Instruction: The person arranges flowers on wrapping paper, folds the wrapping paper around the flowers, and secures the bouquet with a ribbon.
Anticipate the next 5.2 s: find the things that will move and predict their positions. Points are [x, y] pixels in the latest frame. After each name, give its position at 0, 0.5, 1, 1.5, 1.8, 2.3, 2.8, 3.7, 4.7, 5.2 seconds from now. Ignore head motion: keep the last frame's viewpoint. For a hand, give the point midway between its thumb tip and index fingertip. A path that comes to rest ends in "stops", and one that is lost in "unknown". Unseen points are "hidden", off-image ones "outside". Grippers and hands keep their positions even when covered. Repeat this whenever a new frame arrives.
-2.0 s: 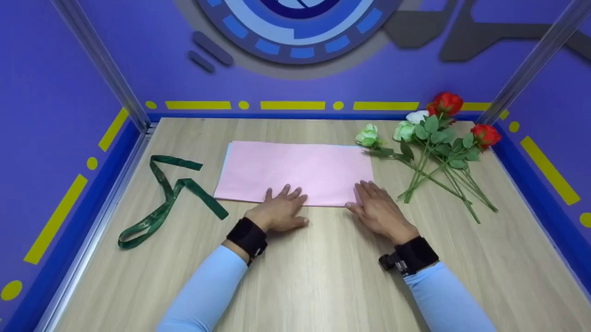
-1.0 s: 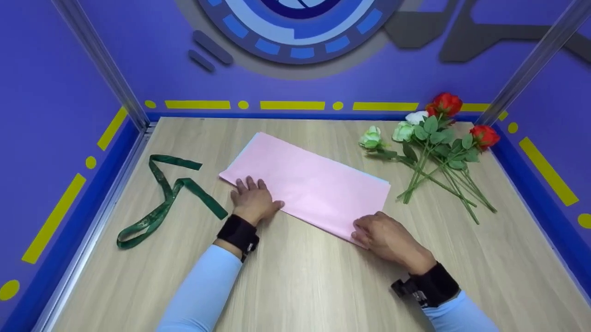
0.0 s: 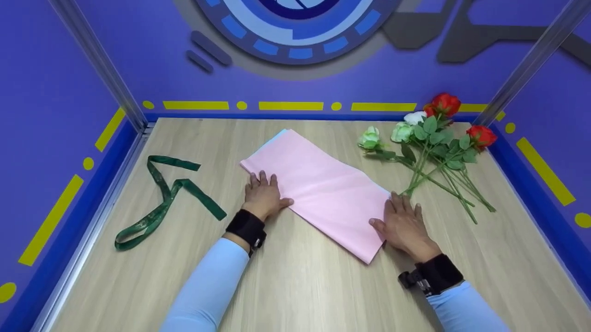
pink and blue wrapping paper: [319, 192] [322, 190] [327, 182] [308, 184] [298, 186] [293, 197] [313, 206] [321, 218] stops
right hand: [383, 213] [377, 203] [376, 196] [306, 246] [313, 237] [352, 216] [369, 221] [381, 225] [380, 222] [423, 192]

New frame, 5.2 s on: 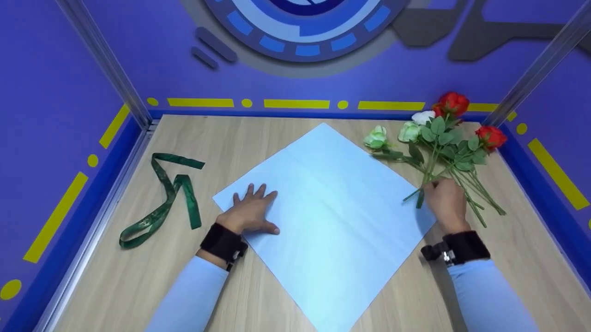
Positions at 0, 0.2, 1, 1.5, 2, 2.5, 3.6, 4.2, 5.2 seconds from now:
red rose: [458, 161] [458, 161] [457, 162] [457, 162] [437, 138] [349, 138] [315, 159] stops
right hand: [431, 194] [435, 190] [431, 189] [429, 186] [415, 170] [346, 174] [325, 191] [326, 189] [329, 193]

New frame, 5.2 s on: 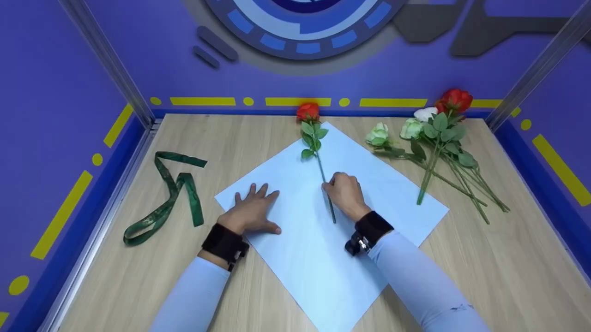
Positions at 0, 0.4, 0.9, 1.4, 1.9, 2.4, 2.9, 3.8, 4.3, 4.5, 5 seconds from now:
red rose: [440, 146] [440, 146] [440, 146] [439, 146] [443, 147] [449, 149] [477, 131] [339, 156] [332, 160] stops
right hand: [330, 190] [363, 182] [428, 185] [428, 191] [440, 192] [442, 195] [440, 181] [340, 197] [335, 198] stops

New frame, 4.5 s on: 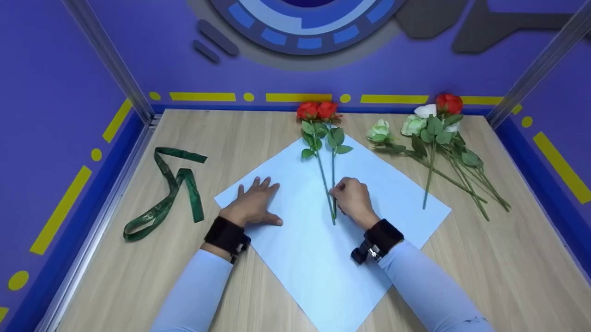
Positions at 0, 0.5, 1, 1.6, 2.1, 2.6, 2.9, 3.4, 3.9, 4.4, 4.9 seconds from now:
red rose: [434, 150] [434, 150] [434, 150] [434, 150] [434, 150] [436, 149] [423, 131] [358, 147] [344, 154] stops
right hand: [335, 195] [335, 196] [339, 193] [391, 181] [427, 187] [433, 190] [417, 179] [356, 185] [343, 192] stops

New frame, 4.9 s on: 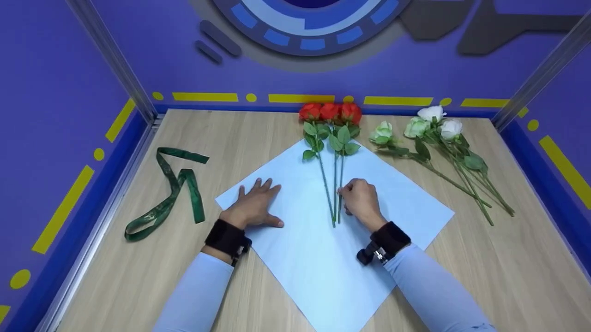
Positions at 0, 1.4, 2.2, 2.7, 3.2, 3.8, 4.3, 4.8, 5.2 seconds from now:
pale green rose: [426, 165] [426, 165] [420, 167] [398, 136] [359, 159] [352, 164] stops
right hand: [343, 195] [445, 188] [449, 190] [405, 171] [357, 182] [347, 188] [350, 188] [375, 180] [418, 179]

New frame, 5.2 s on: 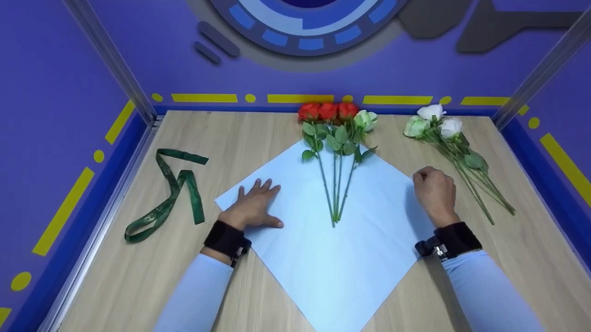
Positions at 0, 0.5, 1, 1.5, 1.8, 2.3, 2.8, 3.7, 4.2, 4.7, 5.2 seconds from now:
pale green rose: [452, 160] [452, 160] [451, 161] [432, 163] [429, 164] [430, 158] [431, 156] [425, 158] [423, 164] [415, 165] [415, 165]
white rose: [456, 163] [456, 163] [453, 163] [433, 161] [430, 163] [427, 161] [421, 160] [427, 155] [428, 155] [423, 149] [365, 145]
right hand: [418, 179] [461, 191] [463, 197] [451, 197] [449, 197] [448, 197] [436, 181] [428, 177] [426, 181] [424, 182] [362, 180]

